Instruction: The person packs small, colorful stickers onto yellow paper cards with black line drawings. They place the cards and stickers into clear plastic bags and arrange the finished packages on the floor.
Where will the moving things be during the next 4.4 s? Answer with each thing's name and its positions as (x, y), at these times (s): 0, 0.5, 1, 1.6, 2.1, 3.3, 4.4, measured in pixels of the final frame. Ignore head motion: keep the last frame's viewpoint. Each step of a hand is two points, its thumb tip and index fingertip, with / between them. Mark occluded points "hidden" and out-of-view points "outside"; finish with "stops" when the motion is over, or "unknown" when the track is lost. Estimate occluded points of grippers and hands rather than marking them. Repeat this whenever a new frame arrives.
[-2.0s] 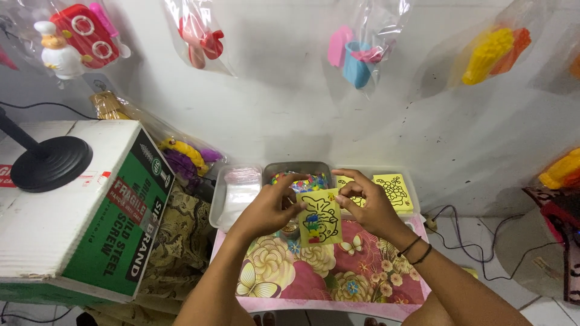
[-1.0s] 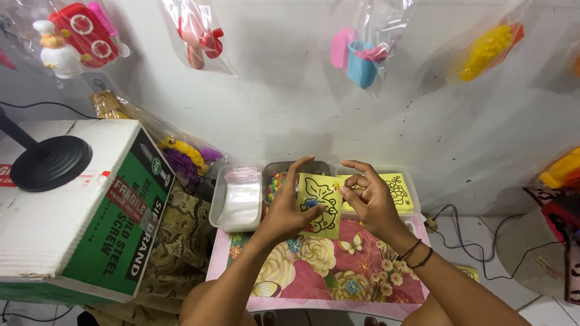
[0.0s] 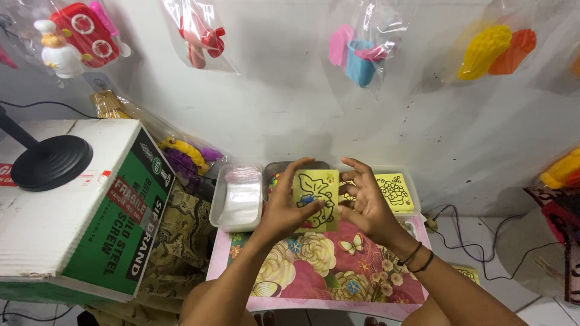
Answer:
bagged yellow fish card with stickers: (316, 200) (317, 199) (316, 199) (329, 201) (326, 208) (344, 210) (525, 261)
left hand: (321, 209)/(313, 160) (321, 209)/(312, 160) (323, 209)/(313, 160) (308, 195)/(311, 173) (304, 195)/(301, 165) (304, 212)/(301, 217) (281, 228)/(282, 223)
right hand: (337, 208)/(341, 158) (332, 220)/(334, 164) (329, 224)/(331, 168) (350, 188)/(359, 155) (344, 192)/(350, 158) (358, 195)/(361, 195) (553, 258)/(552, 247)

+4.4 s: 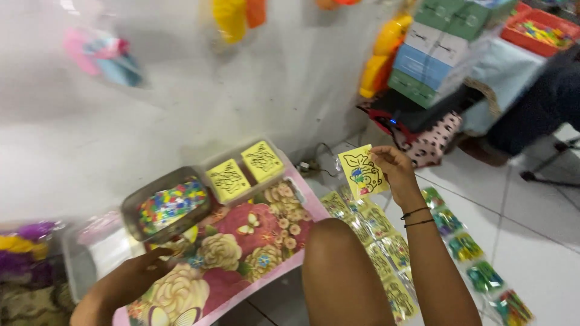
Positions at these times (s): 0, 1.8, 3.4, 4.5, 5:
bagged yellow fish card with stickers: (362, 172) (351, 199) (348, 210) stops
right hand: (375, 160)/(372, 153) (363, 200)/(356, 192) (328, 164)/(321, 162) (224, 294)/(224, 280) (220, 271)/(223, 260)

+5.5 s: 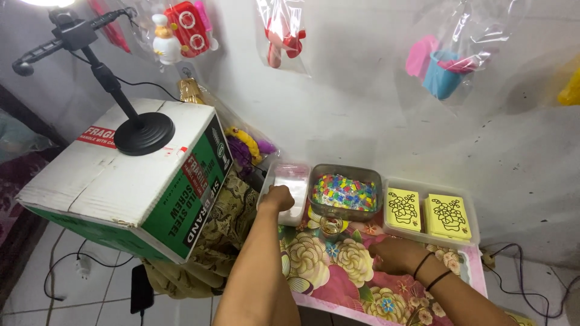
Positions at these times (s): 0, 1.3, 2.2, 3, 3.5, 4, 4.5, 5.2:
clear plastic bag: (290, 188) (403, 197) (388, 221) (398, 228) (386, 223) (379, 220) (370, 212) (373, 213)
left hand: (284, 198)/(282, 200) (379, 227)/(395, 228) (377, 235)/(377, 205) (389, 233)/(384, 238) (379, 233)/(372, 232) (362, 228)/(362, 228) (357, 224)/(354, 220) (351, 224)/(352, 221)
right hand: (378, 267)/(375, 257) (413, 193)/(417, 208) (404, 217)/(399, 217) (417, 212)/(410, 212) (403, 232)/(393, 227) (408, 220)/(391, 222) (440, 222)/(443, 214) (442, 225)/(443, 224)

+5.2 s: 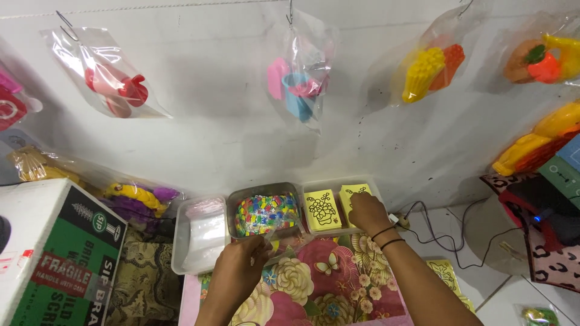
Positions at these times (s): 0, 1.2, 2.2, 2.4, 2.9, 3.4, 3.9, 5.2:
clear plastic bag: (284, 238) (286, 237) (288, 244) (286, 244) (284, 246) (295, 244) (294, 239) (296, 228)
yellow card with flowerpot drawing: (356, 200) (332, 209) (334, 222) (332, 226) (321, 237) (309, 245) (298, 234) (288, 261)
left hand: (265, 258)/(266, 255) (266, 257)/(266, 252) (274, 264)/(278, 250) (278, 262)/(280, 248) (280, 268)/(285, 251) (286, 261)/(286, 261) (281, 254)/(282, 251) (287, 254)/(286, 243)
right hand: (357, 213)/(358, 211) (348, 219)/(334, 190) (343, 206)/(341, 182) (339, 210)/(338, 185) (327, 221)/(325, 192) (314, 226)/(315, 202) (322, 224)/(319, 209) (310, 243)/(304, 236)

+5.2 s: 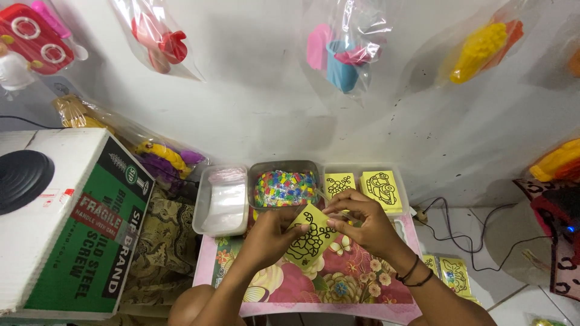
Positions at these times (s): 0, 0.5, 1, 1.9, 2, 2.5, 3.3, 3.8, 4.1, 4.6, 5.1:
clear plastic bag: (317, 207) (322, 210) (318, 211) (275, 162) (279, 164) (292, 170) (291, 173) (291, 177) hidden hidden hidden
yellow card with flowerpot drawing: (308, 237) (306, 243) (302, 247) (259, 192) (259, 194) (266, 201) (262, 201) (267, 207) (282, 221) (305, 233) (306, 240)
small packet of colorful stickers: hidden hidden hidden hidden hidden hidden hidden (312, 180) (336, 188) (344, 207) (336, 219)
left hand: (306, 231)/(306, 221) (306, 231)/(307, 224) (305, 233)/(305, 219) (255, 204)/(250, 186) (255, 206)/(250, 187) (256, 209)/(253, 192) (254, 211)/(251, 194) (258, 219)/(255, 198) (273, 229)/(273, 205) (296, 240)/(294, 213) (297, 247)/(298, 222)
right hand: (330, 223)/(325, 216) (327, 229)/(320, 223) (327, 243)/(318, 225) (344, 198)/(338, 188) (336, 205)/(327, 188) (308, 211)/(297, 199) (291, 204)/(289, 200) (321, 182)/(317, 158) (344, 193)/(343, 178) (354, 210)/(351, 189) (344, 219)/(338, 194)

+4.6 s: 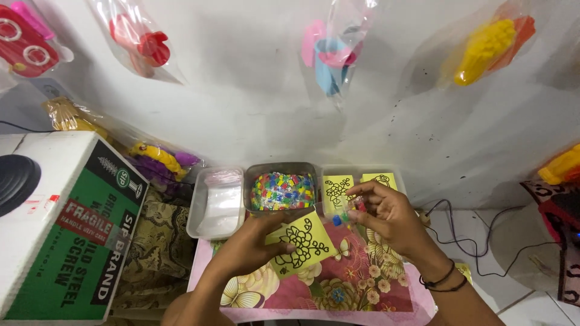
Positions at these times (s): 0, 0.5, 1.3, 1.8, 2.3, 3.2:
yellow card with flowerpot drawing: (301, 243) (302, 250) (305, 259) (313, 247) stops
small packet of colorful stickers: (341, 216) (333, 228) (308, 244) (308, 231) (302, 228) (299, 227)
left hand: (291, 251)/(289, 221) (292, 258)/(293, 231) (297, 266)/(304, 232) (305, 239)/(306, 227) (302, 237)/(298, 223) (300, 232)/(292, 243)
right hand: (352, 218)/(348, 196) (341, 228)/(335, 201) (316, 248)/(318, 244) (320, 236)/(332, 233) (321, 235)/(322, 233) (316, 231)/(326, 237)

